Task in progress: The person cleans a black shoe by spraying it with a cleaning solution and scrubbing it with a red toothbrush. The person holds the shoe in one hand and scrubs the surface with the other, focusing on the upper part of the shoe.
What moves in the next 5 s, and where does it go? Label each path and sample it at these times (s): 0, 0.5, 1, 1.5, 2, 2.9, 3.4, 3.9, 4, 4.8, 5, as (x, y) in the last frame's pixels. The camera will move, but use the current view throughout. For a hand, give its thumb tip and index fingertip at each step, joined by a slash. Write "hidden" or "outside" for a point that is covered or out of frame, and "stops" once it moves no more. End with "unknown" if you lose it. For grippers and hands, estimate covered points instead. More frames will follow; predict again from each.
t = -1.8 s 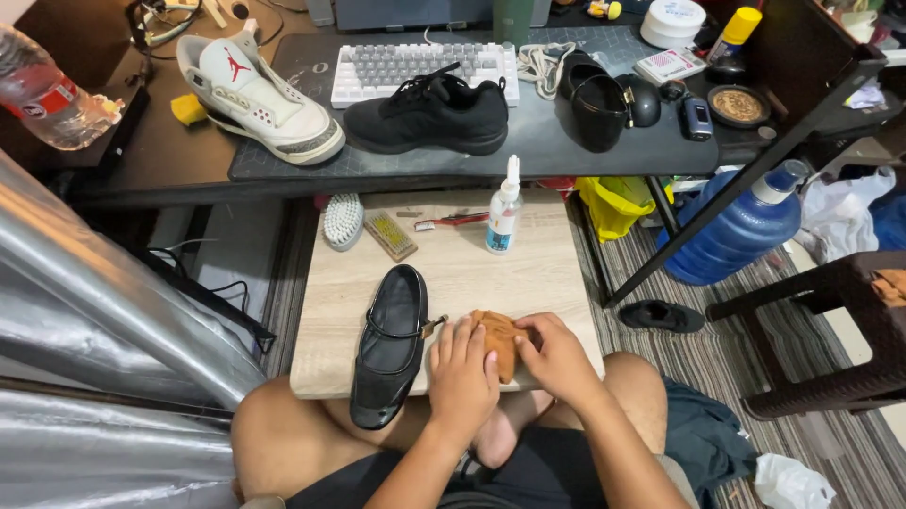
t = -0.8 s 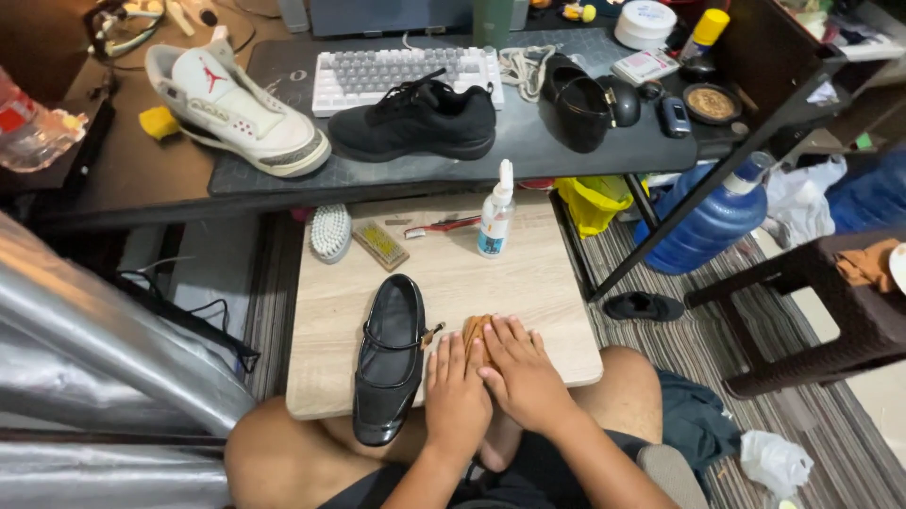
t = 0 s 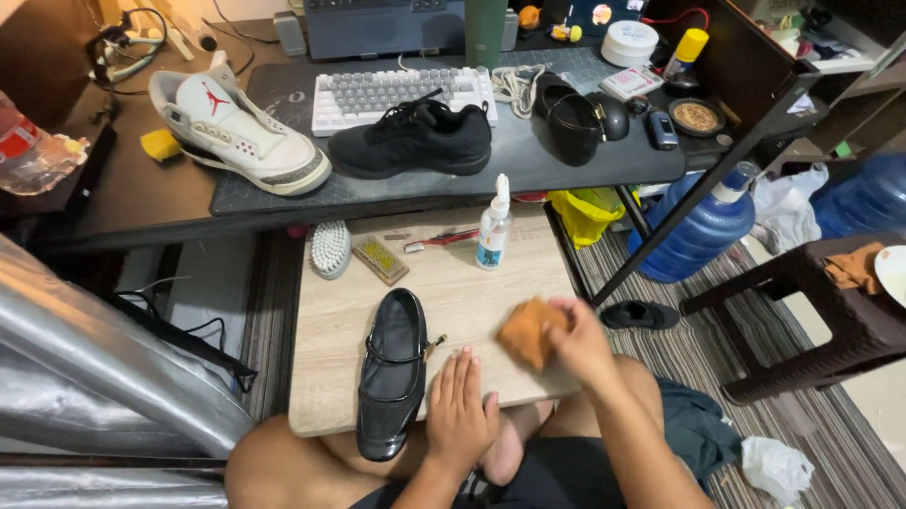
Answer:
orange cloth: (531, 332) (526, 251) (534, 261) stops
black strap shoe with gold buckle: (392, 373) (392, 373) (392, 373) (398, 345) (404, 338) (418, 362) (432, 370) (404, 380) (403, 378) (397, 380) (396, 380)
spray bottle with blue label: (493, 230) (493, 230) (493, 230) (493, 230) (496, 227) (519, 467) (530, 434) (542, 420) (540, 418) (529, 435) (532, 437)
left hand: (495, 393)/(476, 360) (493, 391)/(479, 360) (482, 394)/(480, 370) (436, 375)/(417, 381) (426, 373)/(423, 371) (417, 369)/(431, 363) (428, 400)/(436, 397) (413, 416)/(411, 411) (425, 398)/(417, 400) (456, 339)/(460, 348) (456, 339)/(460, 348)
right hand: (548, 326)/(551, 304) (537, 258)/(549, 237) (544, 284)/(560, 262) (510, 262)/(534, 228) (494, 212)/(519, 180) (504, 424)/(478, 402) (522, 393)/(504, 369) (538, 375)/(523, 350) (537, 374)/(519, 347) (514, 394)/(497, 374) (511, 399)/(496, 385)

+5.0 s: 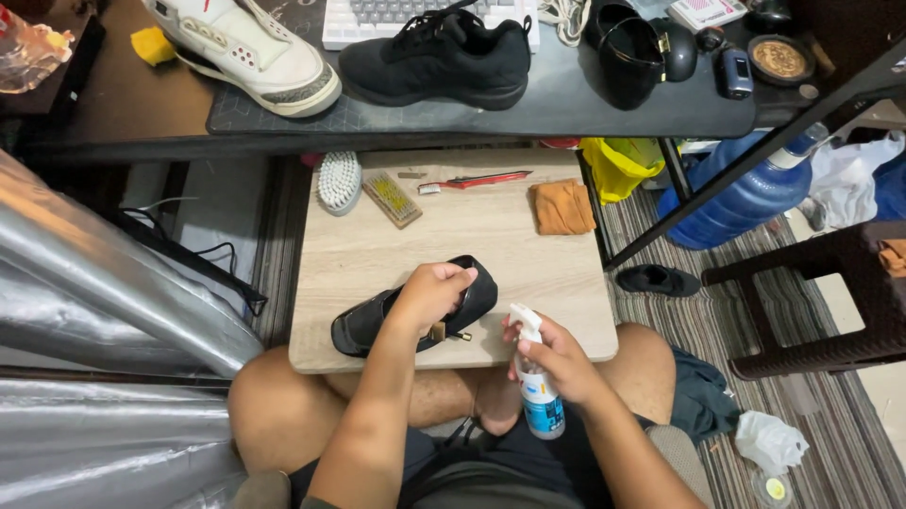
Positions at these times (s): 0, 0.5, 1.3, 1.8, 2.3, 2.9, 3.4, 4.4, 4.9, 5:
black strap shoe with gold buckle: (405, 310) (405, 307) (391, 304) (391, 298) (390, 297) (395, 294) (396, 292) (394, 289) stops
spray bottle with blue label: (538, 379) (538, 382) (527, 342) (524, 195) (484, 166) stops
red toothbrush: (476, 181) (476, 181) (476, 181) (476, 181) (476, 181) (504, 165) (452, 171) (448, 174) (455, 238) (476, 264)
left hand: (471, 274)/(473, 284) (468, 271)/(469, 278) (448, 267)/(450, 274) (449, 262)/(453, 271) (447, 260)/(451, 268) (444, 259)/(447, 268) (443, 257)/(447, 265) (442, 255)/(446, 264) stops
right hand: (521, 341)/(507, 325) (518, 340)/(504, 327) (517, 303)/(512, 283) (542, 177)/(548, 158) (547, 196)/(577, 172) (464, 180)/(465, 170) (467, 173)/(465, 167) (459, 175)/(459, 171) (461, 244)/(454, 234) (484, 272)/(474, 258)

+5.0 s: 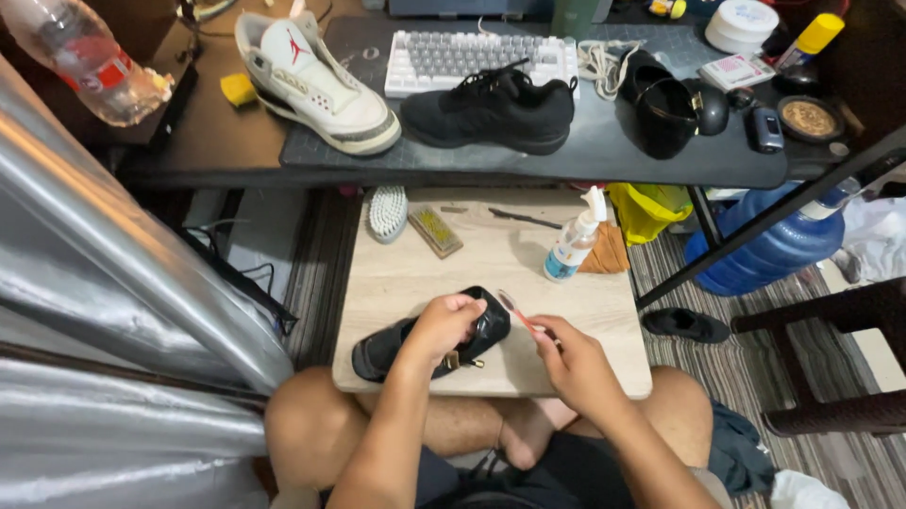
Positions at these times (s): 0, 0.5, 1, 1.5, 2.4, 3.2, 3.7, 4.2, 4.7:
black strap shoe with gold buckle: (432, 336) (493, 319) (503, 326) (519, 332) (514, 331) (502, 331) (495, 338) (496, 336) (489, 344)
red toothbrush: (527, 322) (564, 342) (530, 367) (531, 373) (567, 354) (537, 367) (559, 344) (527, 372) (543, 343)
left hand: (482, 304)/(485, 312) (468, 296)/(475, 303) (467, 307)/(467, 332) (475, 320)/(513, 300) (485, 321)/(521, 307) (458, 323)/(468, 365) (450, 329)/(464, 381) (453, 325)/(496, 342) (454, 332)/(450, 379)
right hand: (536, 331)/(525, 316) (573, 372)/(569, 336) (552, 398)/(544, 367) (547, 398)/(544, 373) (584, 385)/(582, 360) (561, 391)/(554, 370) (576, 363)/(573, 343) (544, 389)/(541, 367) (556, 367)/(552, 345)

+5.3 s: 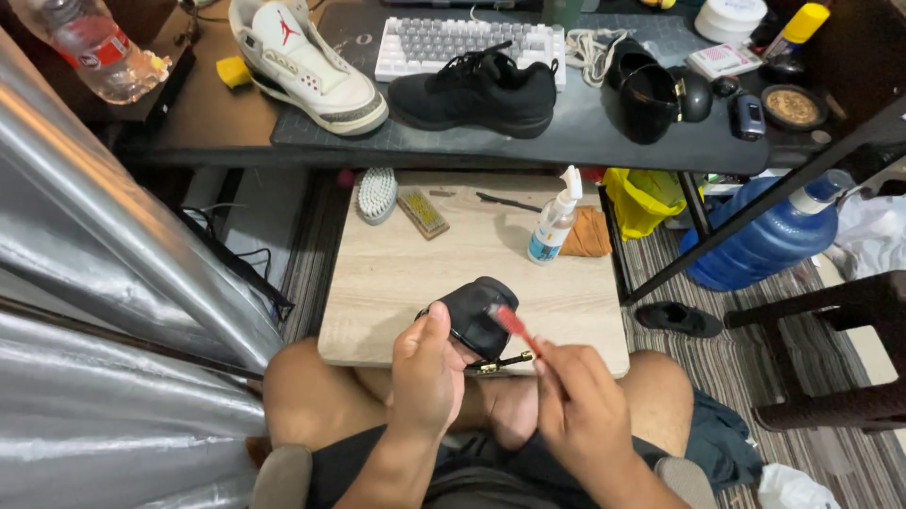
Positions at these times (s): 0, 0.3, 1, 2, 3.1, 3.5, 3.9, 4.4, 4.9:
black strap shoe with gold buckle: (478, 318) (477, 318) (469, 326) (455, 320) (483, 318) (479, 317) (476, 316) (479, 322) (488, 322)
red toothbrush: (528, 338) (504, 356) (521, 351) (493, 370) (528, 336) (524, 334) (509, 356) (539, 327) (538, 337)
left hand: (437, 307)/(470, 320) (436, 306)/(470, 325) (429, 304)/(463, 300) (405, 302)/(446, 288) (451, 316)/(461, 342) (446, 316)/(472, 334) (438, 316)/(472, 327) (450, 319)/(459, 350) (454, 316)/(468, 337)
right hand: (542, 366)/(539, 340) (523, 380)/(517, 353) (535, 374)/(531, 349) (514, 387)/(509, 362) (541, 362)/(539, 338) (539, 360)/(538, 337) (529, 375)/(523, 353) (569, 338)/(563, 329) (561, 351)/(556, 338)

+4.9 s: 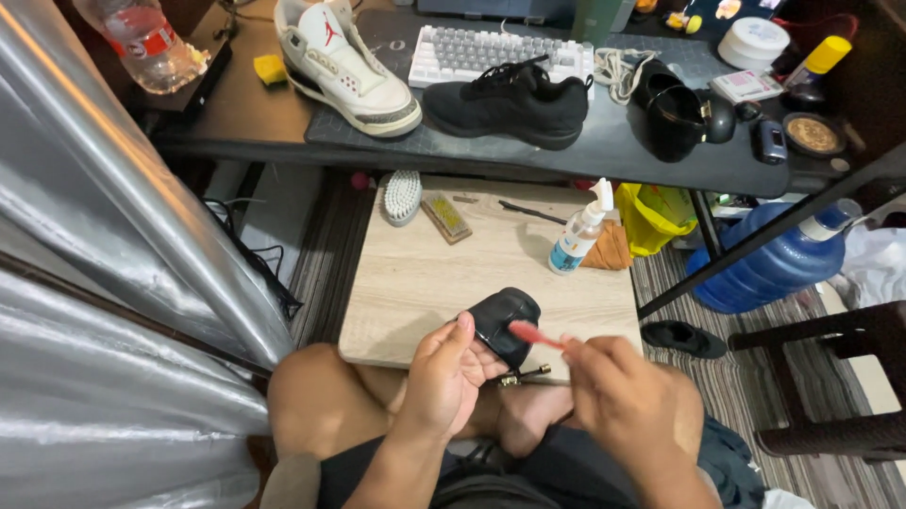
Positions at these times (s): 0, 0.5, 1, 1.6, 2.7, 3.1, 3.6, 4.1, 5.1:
black strap shoe with gold buckle: (501, 325) (518, 332) (523, 334) (511, 326) (528, 332) (526, 329) (529, 330) (536, 335) (547, 339)
red toothbrush: (549, 342) (535, 362) (533, 370) (547, 365) (563, 361) (562, 372) (558, 374) (553, 374) (563, 375)
left hand: (468, 317)/(480, 338) (483, 324)/(512, 337) (486, 321)/(514, 340) (473, 316)/(477, 362) (491, 318)/(527, 324) (489, 316)/(521, 329) (490, 315)/(504, 354) (497, 321)/(532, 344) (505, 324)/(538, 341)
right hand: (572, 357)/(568, 344) (555, 374)/(551, 355) (555, 380)/(549, 362) (566, 377)/(566, 359) (582, 375)/(581, 361) (580, 386)/(579, 370) (577, 390)/(576, 373) (575, 389)/(575, 373) (588, 392)/(586, 376)

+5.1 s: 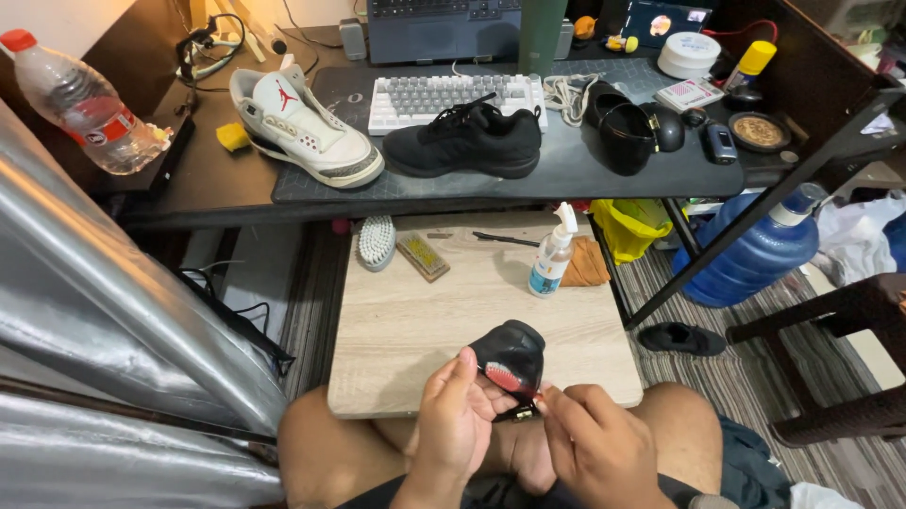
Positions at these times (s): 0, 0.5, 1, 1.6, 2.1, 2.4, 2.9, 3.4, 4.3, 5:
black strap shoe with gold buckle: (508, 358) (507, 359) (508, 358) (504, 357) (504, 356) (516, 367) (514, 364) (502, 356) (497, 356) (494, 372)
red toothbrush: (525, 392) (541, 385) (535, 395) (543, 389) (541, 392) (560, 367) (558, 371) (549, 373) stops
left hand: (467, 350)/(501, 361) (470, 353)/(504, 355) (469, 350)/(503, 364) (465, 351)/(495, 356) (467, 349)/(487, 368) (482, 355)/(517, 351) (475, 354)/(510, 350) (465, 348)/(496, 354) (458, 349)/(490, 364) (451, 359)/(488, 343)
right hand: (551, 404)/(546, 389) (561, 399)/(560, 381) (555, 407)/(552, 391) (560, 404)/(560, 391) (559, 405)/(558, 392) (575, 383)/(578, 367) (575, 387)/(575, 374) (564, 387)/(565, 374) (565, 393)/(565, 378) (565, 396)/(564, 379)

